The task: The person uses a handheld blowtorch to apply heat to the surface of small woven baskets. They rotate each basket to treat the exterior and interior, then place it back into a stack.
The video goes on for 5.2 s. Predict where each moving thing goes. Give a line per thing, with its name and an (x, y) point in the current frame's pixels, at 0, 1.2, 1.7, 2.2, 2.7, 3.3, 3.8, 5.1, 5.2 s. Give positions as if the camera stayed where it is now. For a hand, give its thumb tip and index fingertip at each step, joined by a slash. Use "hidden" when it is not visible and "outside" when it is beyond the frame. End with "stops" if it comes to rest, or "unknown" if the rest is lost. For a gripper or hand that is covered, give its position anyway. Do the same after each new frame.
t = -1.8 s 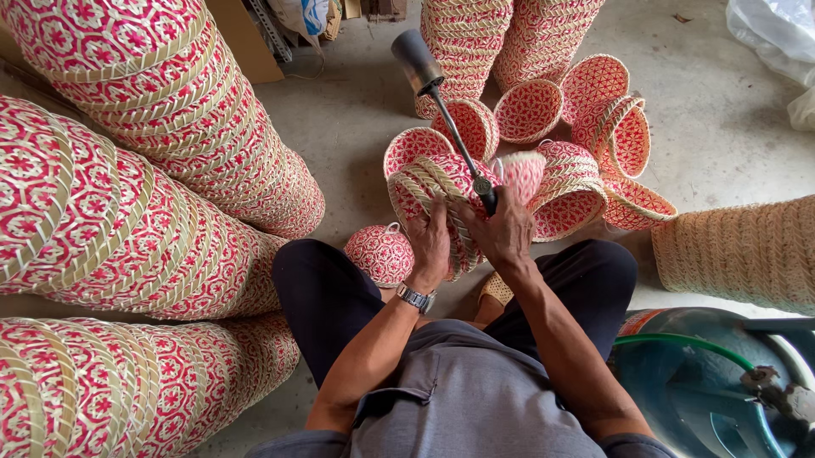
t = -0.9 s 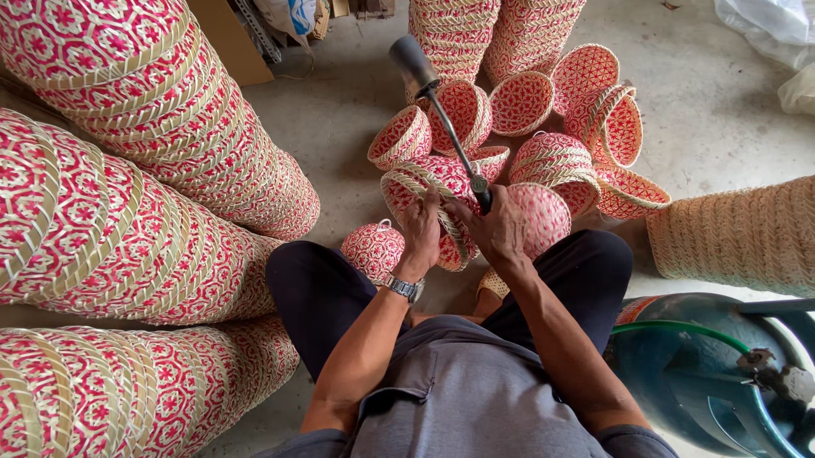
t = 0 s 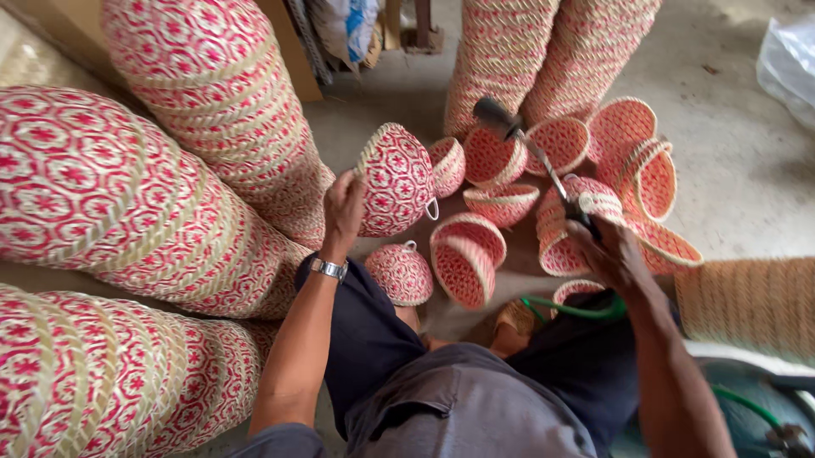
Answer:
gas blowtorch with black handle: (545, 165) (526, 216) (545, 185) (518, 191) (524, 229) (556, 192) (534, 195) (555, 126) (553, 125)
red patterned woven basket: (395, 181) (370, 136) (379, 159) (407, 153) (385, 140) (394, 154) (375, 133) (459, 187) (460, 197)
left hand: (359, 173)/(364, 188) (295, 160)/(320, 139) (303, 133)/(309, 168) (361, 161)/(374, 165) (324, 167)/(336, 158) (332, 159)/(340, 155) (403, 197)/(402, 188) (482, 264)/(482, 252) (488, 269)/(497, 249)
right hand: (570, 230)/(583, 240) (574, 273)/(578, 268) (593, 246)/(601, 246) (570, 246)/(575, 234) (577, 278)/(579, 267) (601, 255)/(605, 252) (579, 256)/(590, 253) (523, 209)/(542, 212) (523, 207)/(540, 213)

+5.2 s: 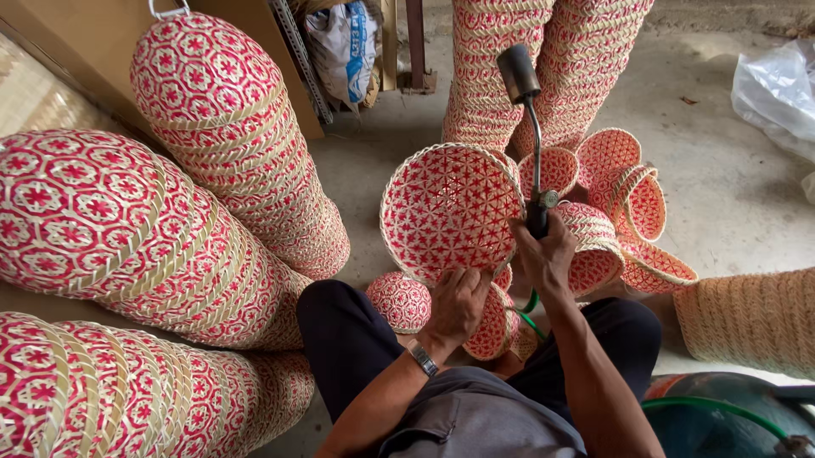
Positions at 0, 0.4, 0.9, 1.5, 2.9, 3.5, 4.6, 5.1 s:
gas blowtorch with black handle: (536, 144) (509, 172) (448, 240) (444, 230) (495, 219) (465, 230) (540, 221) (512, 231)
red patterned woven basket: (452, 214) (474, 265) (428, 207) (376, 194) (407, 200) (434, 199) (398, 208) (430, 222)
left hand: (483, 282)/(490, 262) (425, 229)/(417, 217) (392, 251)/(390, 235) (368, 247)/(350, 228) (393, 251)/(378, 233) (393, 235)/(398, 229) (356, 184)/(354, 168) (378, 205)/(376, 210)
right hand: (513, 221)/(530, 226) (525, 238)/(537, 235) (484, 275)/(494, 268) (478, 274)/(492, 270) (527, 268)/(532, 265) (507, 272)/(516, 265) (599, 273)/(608, 305) (564, 281)/(567, 286)

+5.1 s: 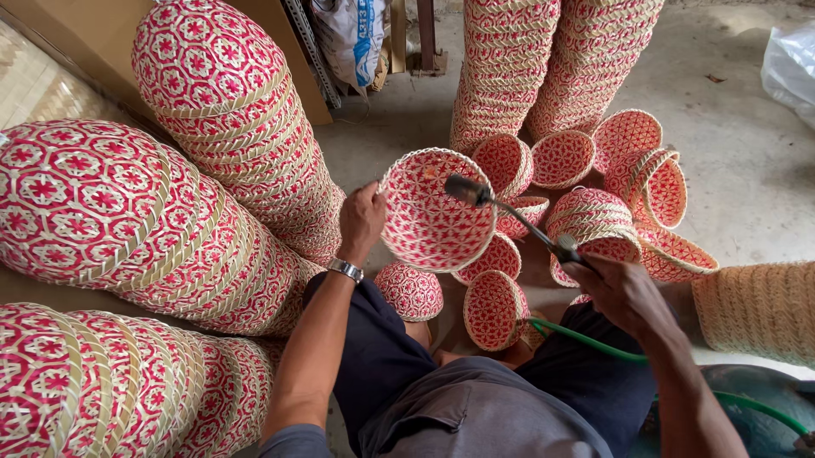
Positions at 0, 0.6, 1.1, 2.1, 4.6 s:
gas blowtorch with black handle: (520, 219) (550, 163) (534, 160) (533, 228) (530, 197)
red patterned woven basket: (437, 210) (458, 218) (472, 241) (395, 191) (99, 156)
left hand: (384, 193)/(382, 197) (429, 265)/(425, 256) (439, 323)/(438, 283) (396, 231)/(392, 224) outside
right hand: (572, 269)/(575, 274) (520, 236)/(545, 245) (535, 232)/(544, 236) (591, 277)/(595, 290) (562, 249)/(562, 246)

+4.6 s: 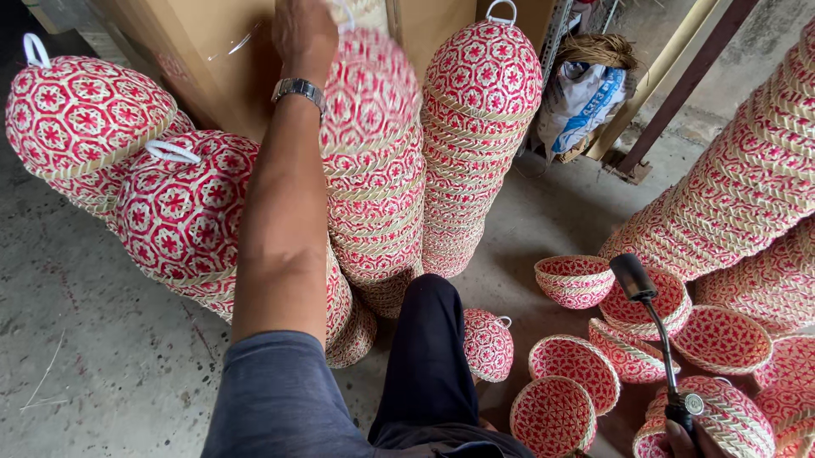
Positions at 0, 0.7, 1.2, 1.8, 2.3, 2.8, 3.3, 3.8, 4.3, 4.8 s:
gas blowtorch with black handle: (665, 343) (719, 306) (686, 301) (620, 297) (616, 285) (635, 291) (622, 288) (650, 289) (690, 289) (651, 273)
red patterned woven basket: (363, 89) (337, 107) stops
red patterned woven basket: (485, 343) (485, 343) (485, 343) (487, 329) (491, 322) (486, 315) (495, 305) (534, 285) (616, 320) (609, 298)
brown stool: hidden hidden hidden (511, 453) (511, 453) (511, 453) (511, 453) (511, 453) (511, 453) (486, 440)
left hand: (316, 3)/(308, 4) (470, 204)/(467, 184) (521, 341)/(519, 314) (483, 342)/(477, 323) (475, 328)/(453, 339) (463, 326)/(457, 336) (498, 317)/(497, 304) (489, 279)/(492, 276) (525, 313)/(520, 298) outside
right hand: (670, 415)/(669, 412) (674, 389)/(678, 406) (661, 360)/(666, 368) (614, 347)/(619, 359) (611, 337)/(615, 350) (629, 345)/(634, 352) (622, 344)/(625, 348) (632, 342)/(634, 346) (634, 350)/(639, 357) (620, 332)/(626, 334)

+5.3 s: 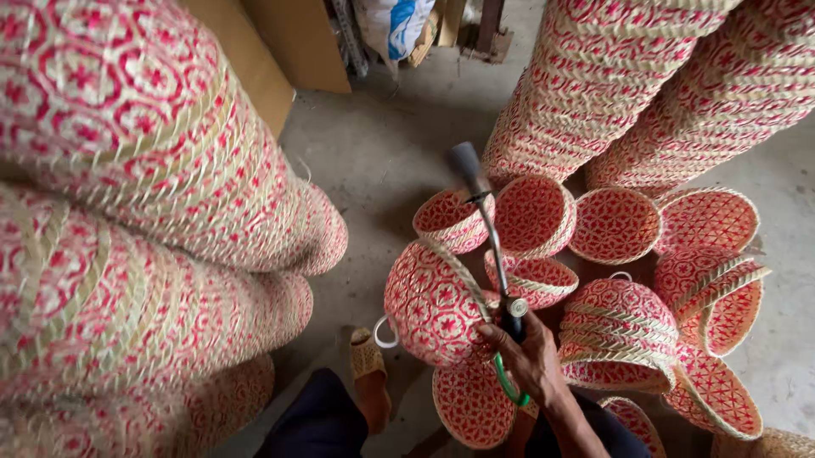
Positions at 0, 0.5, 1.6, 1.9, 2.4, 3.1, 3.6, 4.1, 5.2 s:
gas blowtorch with black handle: (493, 244) (482, 284) (481, 453) outside outside outside outside outside (492, 425)
red patterned woven basket: (436, 303) (420, 362) (240, 428) (229, 414) (239, 353) (210, 350) (222, 319) (211, 383) (251, 367)
left hand: (483, 451)/(465, 451) outside outside/(160, 444) outside/(121, 427) (112, 422)/(149, 368) (105, 424)/(132, 375) (131, 399)/(164, 347) (81, 456)/(112, 409) (163, 420)/(178, 395)
right hand: (484, 330)/(492, 320) (476, 396)/(494, 378) outside outside outside outside outside outside outside

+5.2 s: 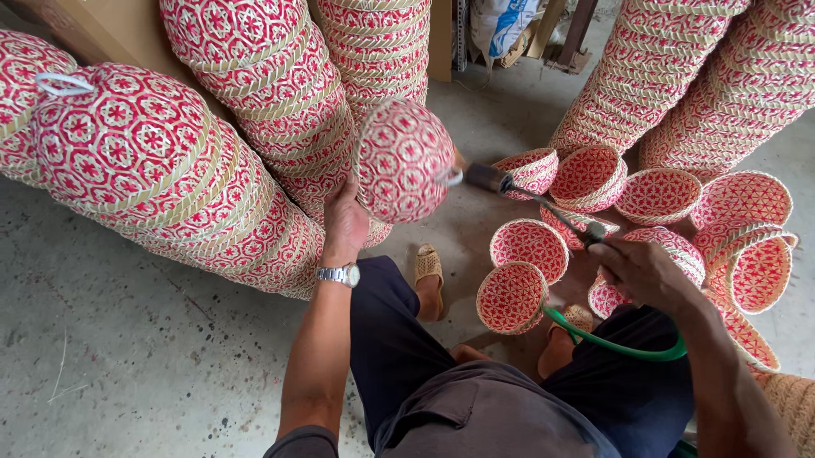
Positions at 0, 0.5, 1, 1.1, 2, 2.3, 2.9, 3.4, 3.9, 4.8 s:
gas blowtorch with black handle: (548, 206) (519, 238) (541, 204) (542, 203) (578, 142) (567, 143) (481, 215) (479, 217) (492, 233) (529, 196)
red patterned woven basket: (405, 160) (414, 172) (397, 170) (392, 166) (485, 207) (505, 249) (451, 197) (419, 174) (404, 174) (438, 181)
left hand: (352, 178)/(359, 171) (375, 178)/(382, 169) (408, 206)/(410, 193) (410, 212)/(412, 198) (503, 286)/(504, 250) (443, 234)/(426, 212) (412, 239)/(409, 220) (402, 234)/(376, 210) (402, 234)/(378, 213) (406, 220)/(401, 203)
right hand: (594, 254)/(598, 268) (574, 273)/(574, 271) (593, 253)/(598, 262) (597, 253)/(594, 250) (548, 214)/(564, 224) (564, 221)/(585, 226) (516, 266)/(521, 261) (518, 270)/(523, 264) (535, 281)/(539, 274) (557, 258)/(559, 257)

